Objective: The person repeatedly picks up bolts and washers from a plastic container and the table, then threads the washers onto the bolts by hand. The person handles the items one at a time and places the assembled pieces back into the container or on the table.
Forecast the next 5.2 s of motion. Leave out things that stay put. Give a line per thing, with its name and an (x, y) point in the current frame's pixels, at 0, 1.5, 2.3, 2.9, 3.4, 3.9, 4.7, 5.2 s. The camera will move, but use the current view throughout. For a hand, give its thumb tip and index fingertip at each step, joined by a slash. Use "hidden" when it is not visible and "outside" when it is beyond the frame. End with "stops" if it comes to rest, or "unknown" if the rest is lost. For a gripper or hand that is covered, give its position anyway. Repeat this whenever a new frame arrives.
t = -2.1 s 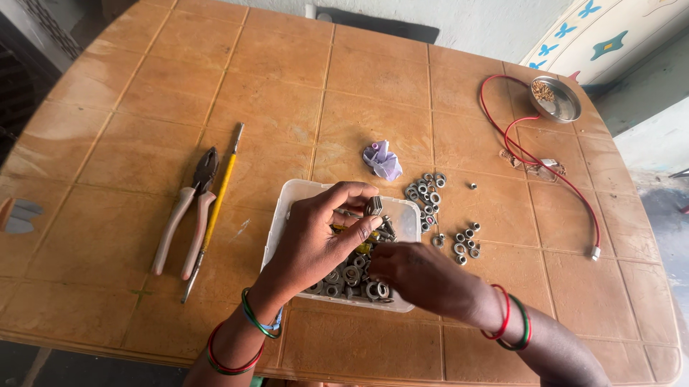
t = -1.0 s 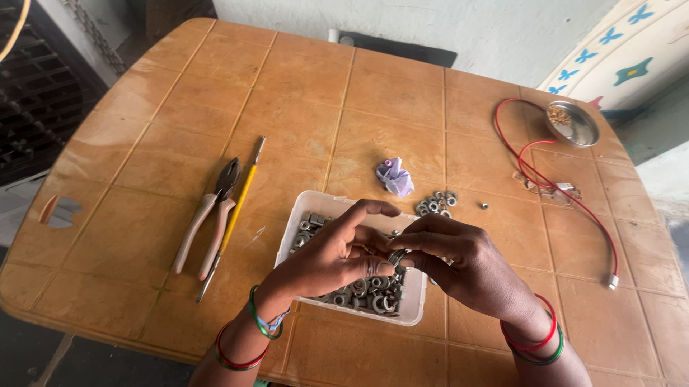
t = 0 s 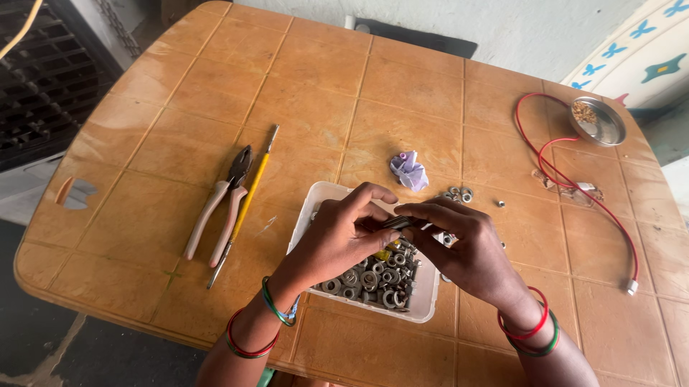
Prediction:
first stack of metal washers: (398, 224) (319, 247) hidden hidden hidden hidden hidden hidden
pile of nuts and washers: (456, 200) (456, 200) (456, 200) (456, 200) (456, 200) (480, 238) (515, 257) (529, 278)
left hand: (395, 235)/(389, 202) (298, 162)/(257, 122) (328, 174)/(267, 120) (332, 178)/(286, 125) (362, 196)/(361, 184) (415, 236)/(415, 227) (415, 237)/(415, 227) (420, 239)/(419, 229)
right hand: (409, 235)/(402, 210) (330, 246)/(319, 233) (309, 247)/(311, 245) (313, 264)/(306, 254) (455, 203)/(448, 191) (454, 199)/(451, 184) (454, 266)/(457, 251) (486, 190)/(486, 183)

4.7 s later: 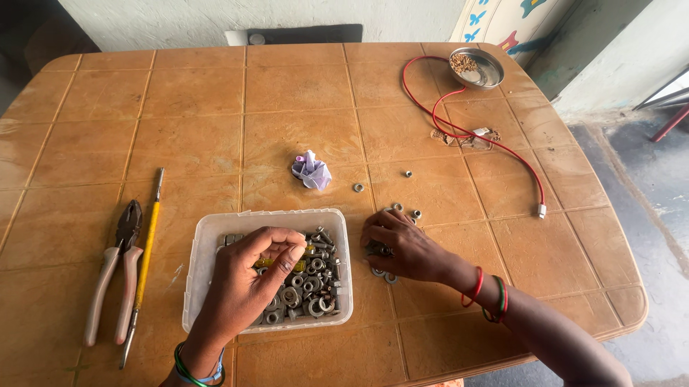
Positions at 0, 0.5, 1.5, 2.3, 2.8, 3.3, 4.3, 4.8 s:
pile of nuts and washers: (388, 243) (379, 272) stops
left hand: (298, 252)/(298, 241) (302, 253)/(303, 242) (345, 278)/(344, 266) (345, 281)/(342, 268) (344, 280)/(340, 258) (343, 281)/(341, 258) (341, 282)/(333, 275) (334, 277)/(325, 265)
right hand: (369, 259)/(367, 244) (387, 172)/(385, 166) (404, 214)/(397, 207) (405, 226)/(400, 224) (389, 228)/(380, 216) (391, 221)/(389, 212) (360, 272)/(360, 265) (406, 233)/(402, 228)

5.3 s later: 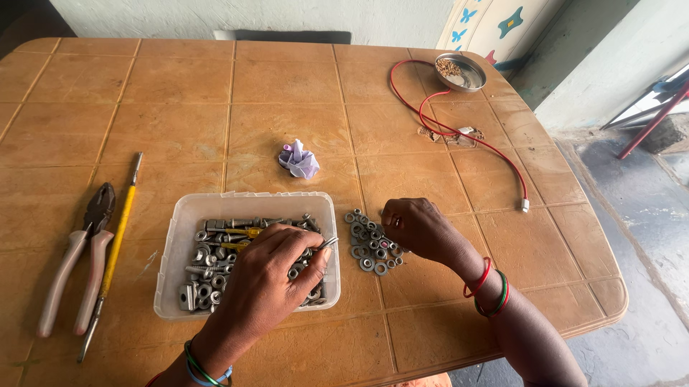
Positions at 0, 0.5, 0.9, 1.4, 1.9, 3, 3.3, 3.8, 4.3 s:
second stack of metal washers: (327, 243) (333, 246) (337, 251) (331, 248) (332, 248) (335, 253) (338, 258) (331, 251) (333, 252)
left hand: (325, 254)/(317, 243) (327, 257)/(320, 247) (330, 264)/(322, 255) (324, 261)/(320, 251) (326, 259)/(321, 249) (332, 263)/(323, 257) (335, 273)/(329, 262) (331, 263)/(324, 253) (330, 263)/(323, 254)
right hand: (386, 225)/(389, 223) (382, 220)/(376, 215) (357, 253)/(353, 246) (390, 202)/(381, 195) (371, 256)/(363, 252) (361, 256)/(362, 248) (350, 263)/(345, 247) (362, 252)/(353, 239) (357, 263)/(363, 256)

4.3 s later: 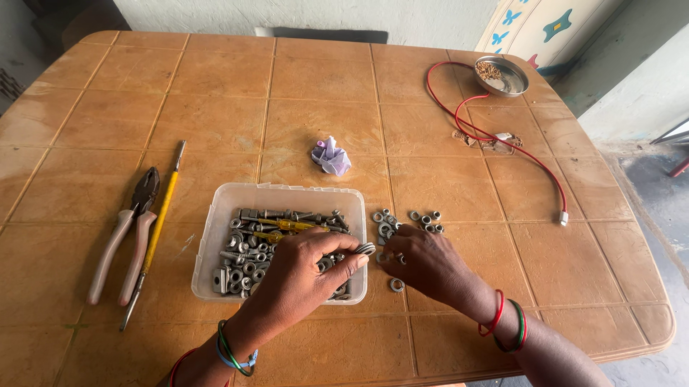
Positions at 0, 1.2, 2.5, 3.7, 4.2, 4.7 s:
second stack of metal washers: (365, 249) (367, 254) hidden (368, 255) (369, 262) (371, 269)
left hand: (362, 259)/(355, 251) (365, 266)/(360, 257) (388, 298)/(396, 271) (373, 271)/(378, 236) (374, 287)/(398, 255) (376, 284)/(376, 248)
right hand: (385, 263)/(391, 257) (381, 262)/(373, 243) (395, 277)/(383, 273) (400, 260)/(397, 251) (397, 263)/(389, 257) (390, 271)/(382, 263)

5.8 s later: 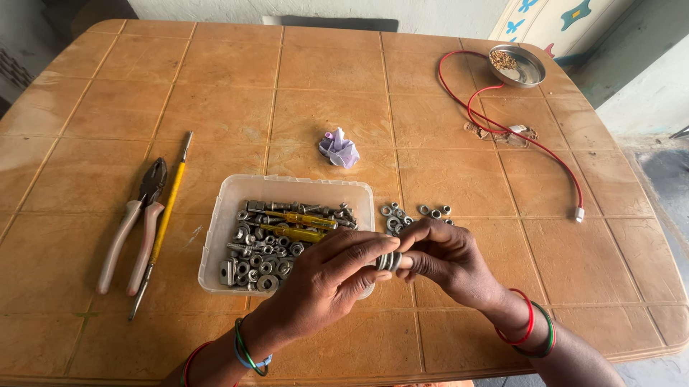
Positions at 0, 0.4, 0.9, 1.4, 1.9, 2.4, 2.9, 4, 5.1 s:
second stack of metal washers: (389, 261) (389, 263) (388, 262) (336, 206) (338, 211) (347, 219) (380, 249) (379, 251) hidden
left hand: (381, 278)/(393, 241) (378, 280)/(396, 245) (390, 279)/(394, 243) (329, 219)/(336, 188) (338, 228)/(341, 192) (349, 240)/(350, 202) (379, 269)/(387, 232) (379, 272)/(387, 233) (368, 273)/(367, 227)
right hand: (405, 260)/(400, 252) (401, 254)/(396, 246) (400, 252)/(395, 248) (425, 226)/(418, 216) (412, 230)/(412, 226) (413, 269)/(406, 259) (420, 252)/(423, 243) (393, 264)/(390, 235) (325, 245)/(309, 225)

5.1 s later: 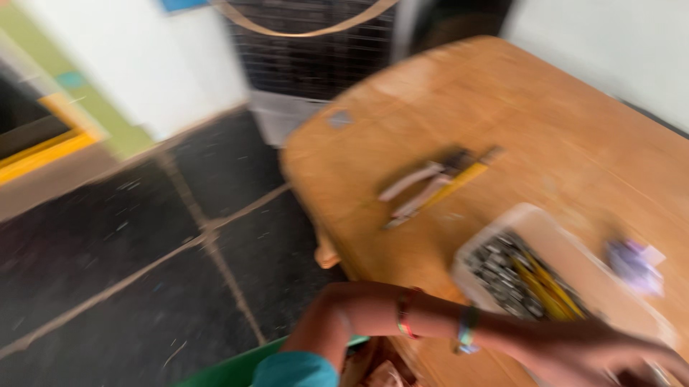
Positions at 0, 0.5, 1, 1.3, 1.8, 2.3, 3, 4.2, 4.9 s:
second stack of metal washers: hidden hidden hidden outside hidden hidden hidden (533, 281) (533, 281)

